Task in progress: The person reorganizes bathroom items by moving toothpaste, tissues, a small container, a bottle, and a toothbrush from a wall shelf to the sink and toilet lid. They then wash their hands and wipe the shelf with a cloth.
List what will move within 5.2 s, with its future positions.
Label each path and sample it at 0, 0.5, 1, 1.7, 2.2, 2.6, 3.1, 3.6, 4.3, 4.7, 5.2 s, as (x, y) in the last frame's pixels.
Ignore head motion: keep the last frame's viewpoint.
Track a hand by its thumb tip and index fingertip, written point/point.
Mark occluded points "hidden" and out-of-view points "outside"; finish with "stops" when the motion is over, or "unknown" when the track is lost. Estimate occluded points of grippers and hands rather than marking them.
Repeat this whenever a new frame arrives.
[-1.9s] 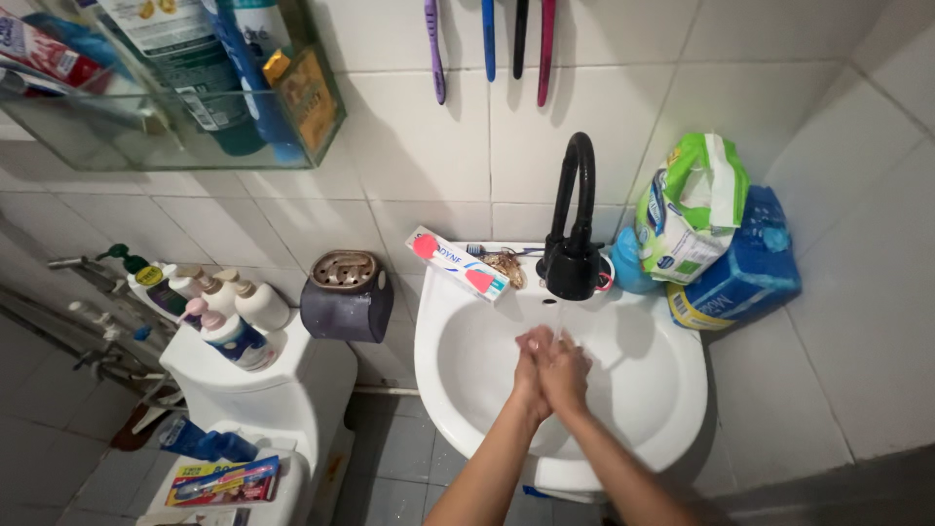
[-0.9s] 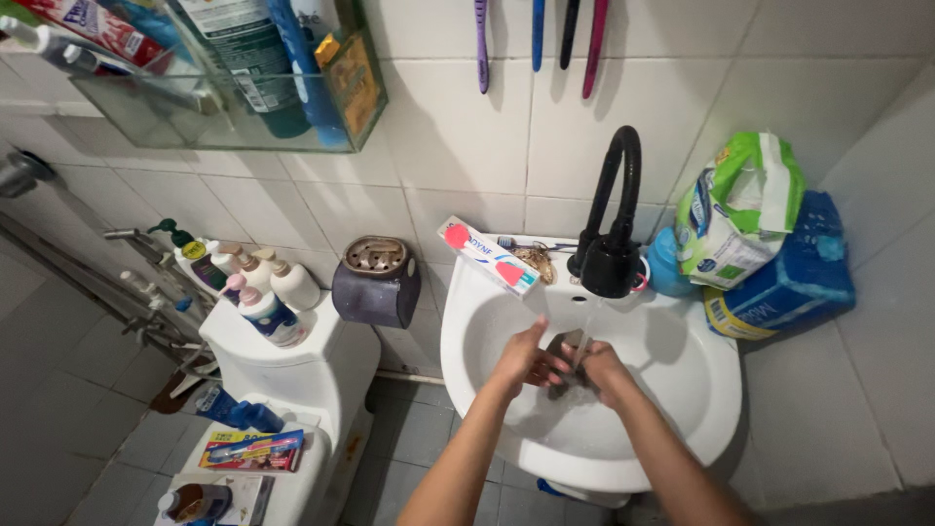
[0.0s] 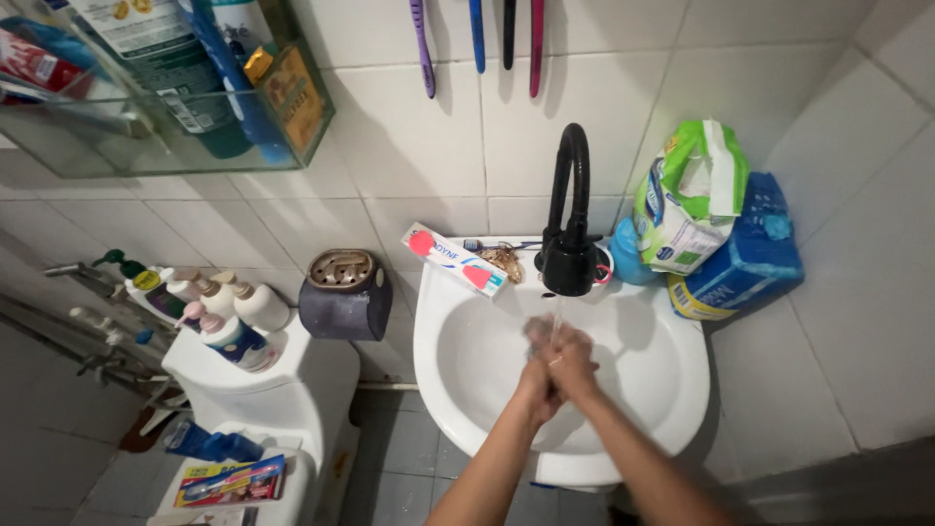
gray-brown cloth: (546, 351) (566, 367) (552, 378) (549, 358) (550, 359) (545, 357) (560, 363) (561, 375) (559, 357) (543, 366) (551, 348)
left hand: (550, 345)/(573, 348) (541, 347)/(535, 350) (552, 332)/(540, 303) (503, 322)/(515, 333) (512, 323)/(562, 329) (536, 326)/(547, 327) (542, 336)/(547, 337) (550, 345)/(552, 344) (566, 315)/(571, 305) (521, 326)/(532, 326) (552, 347)/(576, 351)
right hand: (538, 345)/(541, 328) (599, 343)/(604, 347) (556, 333)/(537, 335) (534, 336)/(527, 320) (547, 316)/(533, 336) (546, 300)/(535, 305) (518, 322)/(516, 337) (520, 331)/(520, 345) (570, 324)/(551, 340) (540, 344)/(535, 334) (551, 339)/(554, 317)

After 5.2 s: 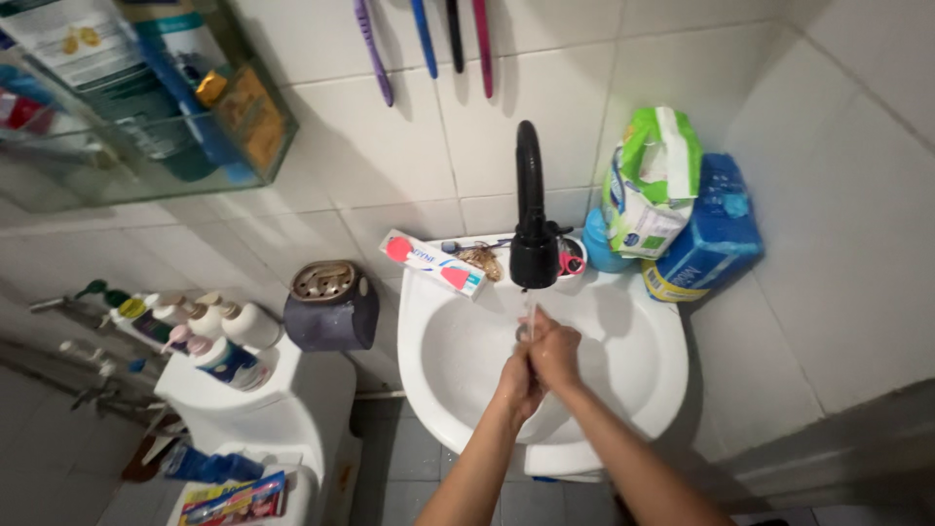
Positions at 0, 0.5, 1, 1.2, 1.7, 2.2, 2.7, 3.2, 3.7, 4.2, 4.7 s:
gray-brown cloth: (529, 339) (534, 341) (527, 340) (528, 354) (545, 361) (538, 355) (538, 362) (528, 352) (525, 367) (526, 370) (537, 365)
black faucet lever: (564, 231) (564, 231) (564, 231) (564, 231) (564, 231) (564, 231) (564, 231) (542, 230) (550, 233) (548, 230) hidden
left hand: (529, 337)/(553, 340) (541, 309)/(535, 315) (492, 319)/(496, 325) (500, 321)/(544, 318) (543, 331)/(560, 333) (537, 332)/(535, 323) (539, 335)/(538, 322) (530, 325)/(530, 319) (525, 329)/(535, 339) (526, 331)/(537, 336) (541, 347)/(520, 321)
right hand: (527, 330)/(529, 308) (551, 321)/(541, 340) (526, 316)/(524, 305) (522, 317)/(519, 326) (537, 309)/(531, 309) (562, 367)/(564, 363) (597, 348)/(590, 344) (549, 227)/(542, 226) (557, 233)/(557, 236) (545, 214)/(544, 219) (545, 327)/(528, 335)

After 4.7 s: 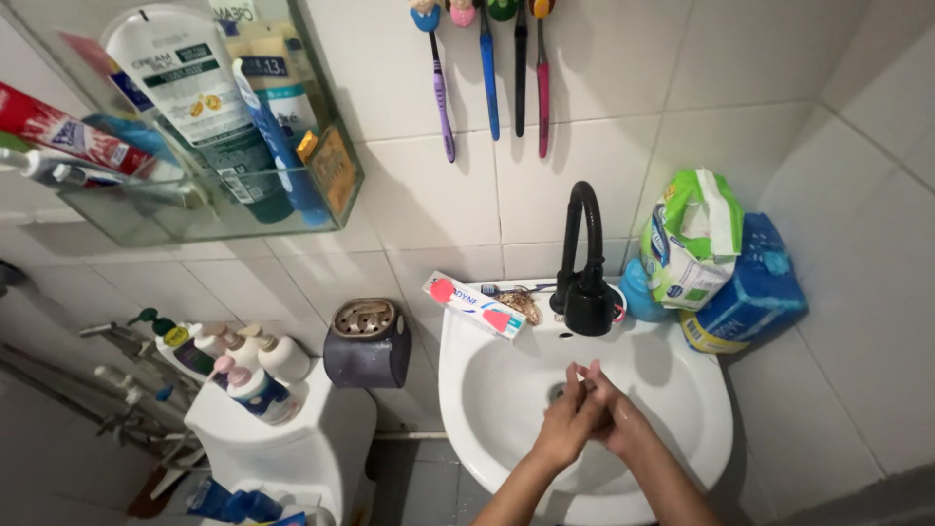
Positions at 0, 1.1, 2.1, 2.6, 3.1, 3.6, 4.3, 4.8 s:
gray-brown cloth: (592, 409) (553, 395) (556, 409) (545, 402) (544, 400) (504, 383) (518, 424) (560, 426)
small pink-handled scissors: (618, 305) (618, 305) (618, 305) (618, 305) (618, 305) (618, 305) (561, 426) (657, 360)
left hand: (600, 390)/(574, 363) (581, 409)/(582, 387) (531, 387)/(511, 342) (568, 424)/(565, 415) (555, 417)/(556, 422) (511, 393)/(512, 390) (513, 428)/(521, 413) (556, 435)/(562, 414)
right hand: (597, 370)/(577, 377) (523, 352)/(512, 329) (554, 379)/(546, 361) (501, 359)/(493, 353) (519, 359)/(513, 355) (537, 378)/(534, 373) (565, 438)/(560, 426) (663, 365)/(669, 358)

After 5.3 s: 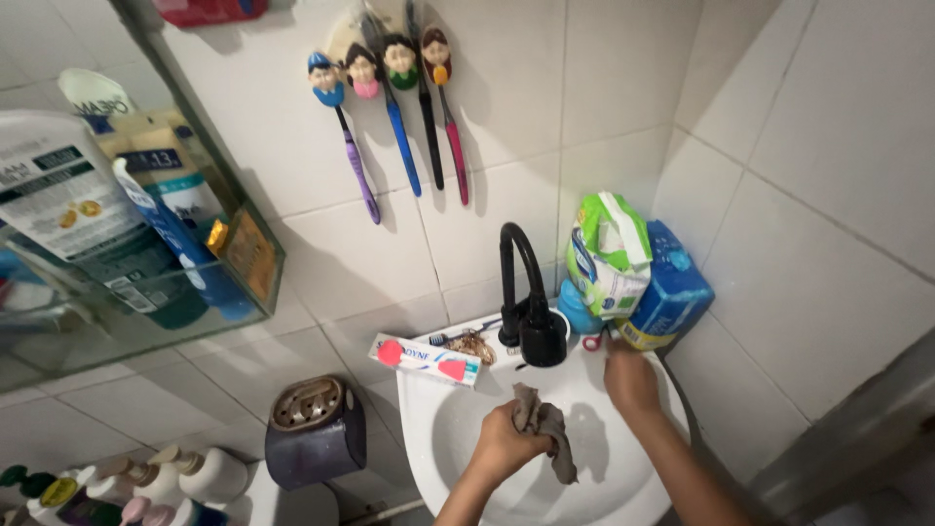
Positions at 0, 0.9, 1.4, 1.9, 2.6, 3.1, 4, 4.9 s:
gray-brown cloth: (545, 428) (543, 258) outside outside outside outside outside outside
left hand: (551, 444)/(541, 420) (506, 261)/(522, 199) outside outside outside outside outside outside
right hand: (612, 358)/(610, 346) (610, 248)/(569, 225) outside outside outside outside outside outside

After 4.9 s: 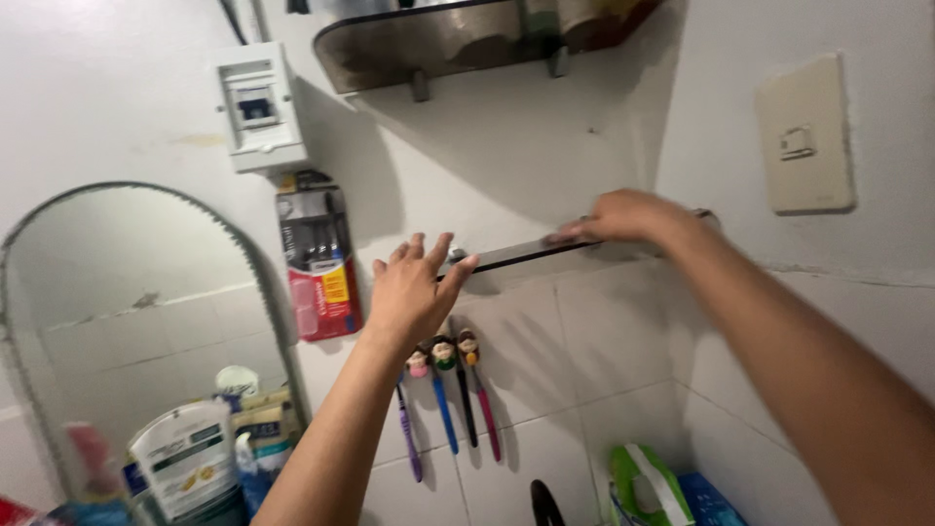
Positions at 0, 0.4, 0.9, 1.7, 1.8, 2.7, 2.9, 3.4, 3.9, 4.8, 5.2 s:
gray-brown cloth: (573, 237) (609, 216) (621, 218) (645, 213) (647, 214) (623, 210) (603, 209) (610, 222) (574, 309) outside outside
green sachet: hidden hidden hidden (616, 223) (615, 225) (594, 253) (581, 264) (517, 365) (463, 449) outside outside
left hand: (471, 264)/(445, 233) (514, 242)/(483, 213) (514, 246)/(479, 215) (512, 246)/(485, 217) (512, 246)/(486, 218) (529, 249)/(526, 237) (516, 264)/(517, 254) (460, 345)/(457, 334) (425, 417)/(422, 398) outside outside
right hand: (568, 234)/(592, 237) (612, 211)/(631, 220) (598, 228)/(622, 221) (622, 214)/(623, 210) (621, 225)/(622, 217) (593, 246)/(579, 223) (579, 231)/(568, 217) (585, 220)/(605, 224) (491, 332)/(492, 318) outside outside

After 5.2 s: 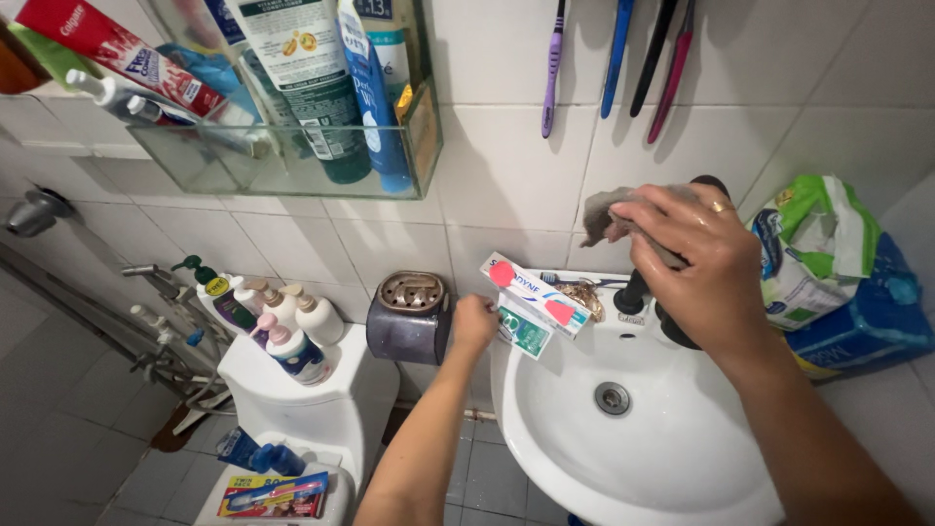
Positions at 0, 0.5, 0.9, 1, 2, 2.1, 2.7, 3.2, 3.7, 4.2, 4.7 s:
gray-brown cloth: (621, 213) (716, 134) hidden hidden outside outside outside outside outside outside outside
green sachet: (522, 330) (540, 357) hidden hidden hidden hidden hidden hidden hidden hidden hidden
left hand: (498, 315)/(490, 303) (576, 243)/(562, 223) unknown
right hand: (641, 235)/(624, 206) (742, 166)/(734, 117) unknown

